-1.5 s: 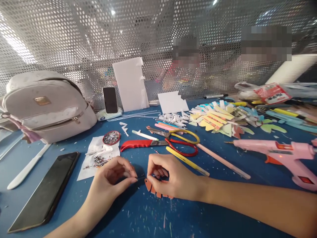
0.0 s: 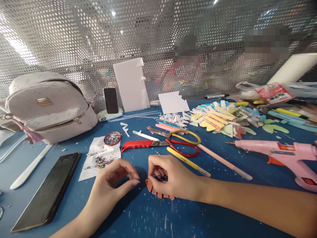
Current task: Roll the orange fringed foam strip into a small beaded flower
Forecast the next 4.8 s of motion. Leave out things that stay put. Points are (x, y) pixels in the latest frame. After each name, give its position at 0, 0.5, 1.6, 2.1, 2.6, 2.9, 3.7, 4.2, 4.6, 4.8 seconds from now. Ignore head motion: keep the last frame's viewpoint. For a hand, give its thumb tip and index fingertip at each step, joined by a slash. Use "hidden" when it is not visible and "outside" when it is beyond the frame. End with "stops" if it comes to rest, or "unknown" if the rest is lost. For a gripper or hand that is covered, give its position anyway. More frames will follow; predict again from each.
thin clear beading thread: (144, 178) (145, 173) (145, 179) (144, 176) (147, 184) stops
left hand: (137, 178)/(135, 175) (136, 176)/(137, 174) (140, 171)/(132, 161) (138, 170)/(131, 161) (132, 180)/(126, 174) (132, 180)/(127, 175) (130, 181)/(127, 176) (131, 182)/(127, 176) (130, 185)/(130, 181) (133, 186)/(135, 184)
right hand: (150, 179)/(154, 179) (152, 171)/(155, 172) (154, 182)/(157, 180) (153, 178)/(155, 178) (156, 189)/(161, 193) (157, 191)/(161, 194) (156, 191)/(159, 194) (156, 190)/(158, 193) (157, 191)/(159, 194) (155, 190)/(157, 192)

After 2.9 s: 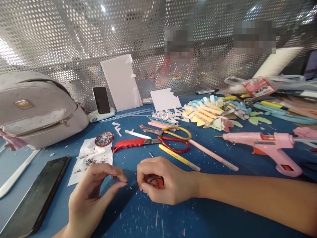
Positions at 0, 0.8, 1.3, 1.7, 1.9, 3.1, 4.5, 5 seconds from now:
thin clear beading thread: (137, 183) (137, 183) (137, 183) (137, 184) (137, 184) (133, 188) (135, 189) (134, 187)
left hand: (122, 180)/(116, 175) (120, 182)/(116, 177) (121, 182)/(116, 177) (120, 185)/(118, 181) (123, 186)/(123, 184) (123, 172)/(116, 164) (130, 176)/(123, 167) (125, 175)/(122, 170)
right hand: (147, 188)/(150, 192) (146, 188)/(149, 192) (146, 188)/(148, 191) (147, 188)/(149, 191) (146, 187)/(147, 190) (143, 193)/(147, 194) (144, 193)/(147, 193) (141, 191)/(144, 191)

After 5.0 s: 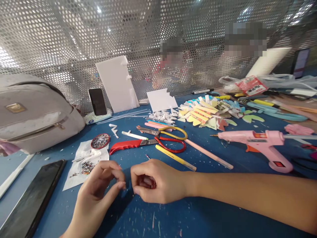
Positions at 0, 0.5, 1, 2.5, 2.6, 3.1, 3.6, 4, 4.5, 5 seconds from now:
thin clear beading thread: (130, 188) hidden hidden hidden hidden hidden hidden hidden (121, 214) (122, 213)
left hand: (121, 177)/(118, 172) (125, 166)/(123, 160) (123, 136)/(119, 127) (91, 171)/(95, 173) (95, 171)/(99, 174) (99, 168)/(101, 170) (92, 165)/(92, 168) (113, 198)/(112, 185) (117, 212)/(115, 200) (115, 211)/(114, 200)
right hand: (137, 192)/(140, 193) (130, 185)/(133, 183) (117, 153)/(124, 150) (149, 149)/(152, 147) (148, 150)/(151, 148) (146, 154)/(149, 152) (143, 158)/(141, 157) (129, 200)/(128, 206) (130, 210)/(131, 216) (130, 210)/(130, 215)

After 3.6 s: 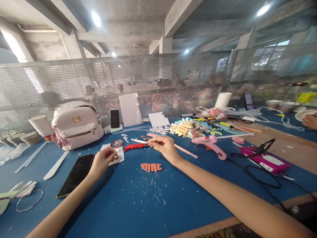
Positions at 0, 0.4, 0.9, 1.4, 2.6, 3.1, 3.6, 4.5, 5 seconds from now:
left hand: (118, 153)/(116, 155) (132, 165)/(131, 160) (135, 169)/(134, 163) (134, 170)/(134, 163) (134, 169)/(134, 164) (134, 170)/(134, 163) (133, 170)/(135, 165) (134, 168)/(137, 161) (133, 168)/(136, 164)
right hand: (148, 142)/(147, 144) (142, 162)/(141, 165) (141, 169)/(142, 172) (141, 169)/(141, 172) (142, 170)/(142, 172) (142, 170)/(142, 172) (141, 171)/(142, 172) (137, 174)/(138, 171) (143, 167)/(143, 167)

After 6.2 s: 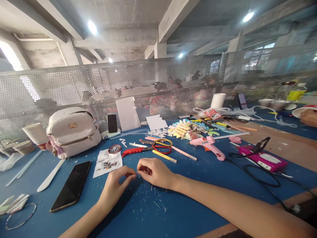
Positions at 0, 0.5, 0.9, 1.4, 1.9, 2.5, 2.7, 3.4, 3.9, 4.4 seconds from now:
left hand: (135, 174)/(137, 178) (129, 166)/(128, 173) (119, 159)/(119, 160) (116, 159)/(116, 159) (118, 159)/(116, 161) (117, 158)/(114, 161) (117, 159)/(114, 161) (117, 157)/(115, 160) (130, 166)/(128, 173) (129, 169)/(123, 175)
right hand: (139, 172)/(140, 174) (138, 170)/(140, 171) (142, 160)/(143, 161) (146, 155)/(145, 156) (149, 152)/(145, 153) (148, 152)/(148, 154) (149, 151)/(148, 152) (151, 149)/(149, 151) (141, 163)/(142, 164) (139, 168)/(146, 168)

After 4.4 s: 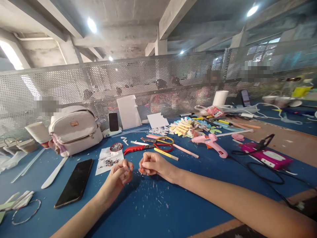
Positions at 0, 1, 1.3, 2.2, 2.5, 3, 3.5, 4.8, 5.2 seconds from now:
left hand: (131, 166)/(125, 172) (134, 165)/(134, 172) (136, 169)/(134, 168) (135, 170)/(135, 172) (134, 169)/(133, 171) (134, 172)/(133, 175) (135, 172)/(134, 175) (137, 172)/(136, 177) (137, 172)/(137, 169)
right hand: (141, 165)/(148, 165) (139, 166)/(140, 167) (139, 165)/(140, 166) (138, 168)/(141, 165) (137, 168)/(140, 164) (137, 169)/(140, 164) (137, 169)/(140, 165) (136, 173)/(139, 167) (137, 174)/(139, 167)

